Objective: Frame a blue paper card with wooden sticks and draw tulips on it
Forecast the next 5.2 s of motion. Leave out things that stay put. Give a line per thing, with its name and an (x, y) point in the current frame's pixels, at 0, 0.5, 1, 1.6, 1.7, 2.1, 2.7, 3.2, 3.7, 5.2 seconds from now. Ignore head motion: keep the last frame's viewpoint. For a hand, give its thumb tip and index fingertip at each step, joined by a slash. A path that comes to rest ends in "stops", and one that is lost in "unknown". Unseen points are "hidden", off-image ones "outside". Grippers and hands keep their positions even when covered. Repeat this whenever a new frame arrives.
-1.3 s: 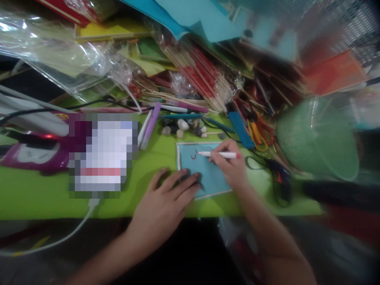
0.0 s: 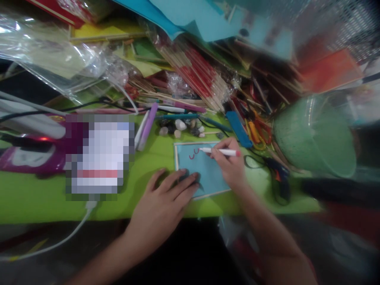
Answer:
right hand: (213, 148)/(217, 151) (217, 150)/(222, 153) (215, 153)/(219, 156) (214, 153)/(219, 157) (214, 154)/(219, 157) (215, 154)/(221, 157) (217, 150)/(222, 153) (216, 151)/(220, 155) (214, 152)/(218, 156) (207, 157)/(211, 158)

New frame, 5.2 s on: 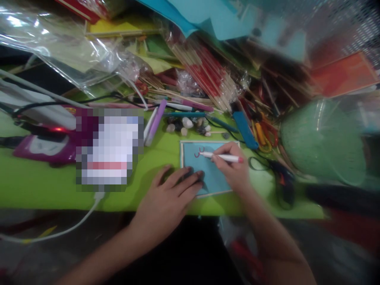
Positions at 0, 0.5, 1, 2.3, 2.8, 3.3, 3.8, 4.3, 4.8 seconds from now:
right hand: (213, 156)/(216, 157) (211, 157)/(214, 158) (212, 158)/(215, 158) (210, 156)/(213, 157) (213, 155)/(216, 156) (219, 149)/(222, 151) (218, 150)/(220, 152) (216, 152)/(219, 154) (219, 149)/(222, 151)

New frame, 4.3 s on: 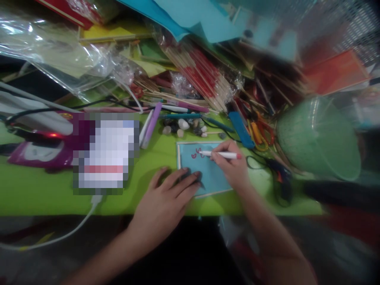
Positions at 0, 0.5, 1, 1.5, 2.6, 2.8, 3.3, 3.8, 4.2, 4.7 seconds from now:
right hand: (212, 153)/(215, 155) (215, 150)/(218, 151) (212, 149)/(215, 151) (212, 151)/(214, 153) (220, 151)/(223, 153) (220, 151)/(223, 153) (219, 151)/(221, 154) (217, 153)/(220, 157) (216, 154)/(220, 158) (219, 152)/(222, 155)

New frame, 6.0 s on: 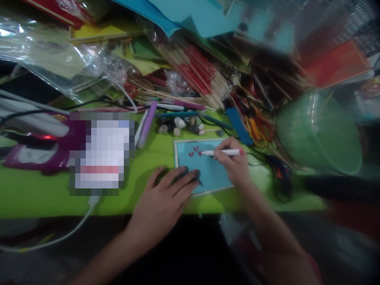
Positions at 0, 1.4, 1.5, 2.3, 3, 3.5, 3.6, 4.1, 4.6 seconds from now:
right hand: (214, 150)/(218, 153) (224, 152)/(219, 150) (225, 152)/(220, 151) (211, 148)/(214, 144) (209, 148)/(213, 147) (209, 148)/(212, 147) stops

